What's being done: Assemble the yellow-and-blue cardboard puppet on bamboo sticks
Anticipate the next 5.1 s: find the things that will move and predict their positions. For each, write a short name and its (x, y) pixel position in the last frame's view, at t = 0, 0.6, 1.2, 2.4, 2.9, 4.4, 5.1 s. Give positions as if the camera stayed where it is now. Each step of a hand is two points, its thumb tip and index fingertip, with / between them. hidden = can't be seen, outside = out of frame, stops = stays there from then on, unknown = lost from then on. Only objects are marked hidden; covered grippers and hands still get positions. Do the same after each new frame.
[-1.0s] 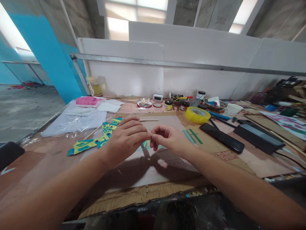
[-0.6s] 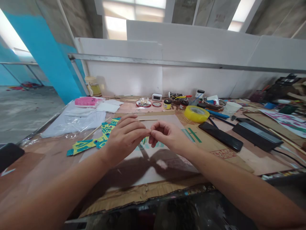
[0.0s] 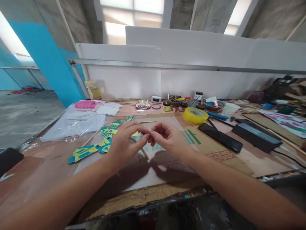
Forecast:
yellow-and-blue cardboard puppet on bamboo sticks: (107, 138) (105, 138) (106, 138) (104, 137) (103, 136) (145, 147) (121, 43)
left hand: (148, 134)/(148, 136) (147, 135)/(145, 138) (147, 136)/(145, 139) (148, 135)/(146, 138) (146, 134)/(145, 135) (140, 130)/(144, 118) (64, 57)/(65, 59)
right hand: (150, 133)/(153, 134) (149, 136)/(151, 136) (149, 137)/(150, 137) (150, 137)/(150, 137) (153, 137)/(153, 138) (166, 123)/(163, 116) (116, 20)/(113, 31)

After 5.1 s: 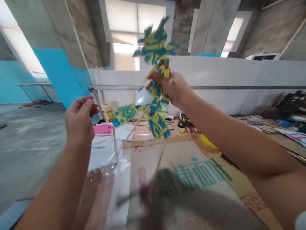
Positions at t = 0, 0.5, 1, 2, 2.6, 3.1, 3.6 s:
yellow-and-blue cardboard puppet on bamboo sticks: (157, 93) (130, 103) (132, 113) hidden (89, 67) hidden hidden
left hand: (98, 101)/(97, 101) (106, 133)/(106, 133) (107, 134)/(106, 133) stops
right hand: (151, 72)/(146, 79) (128, 94)/(131, 96) (139, 107)/(141, 106) unknown

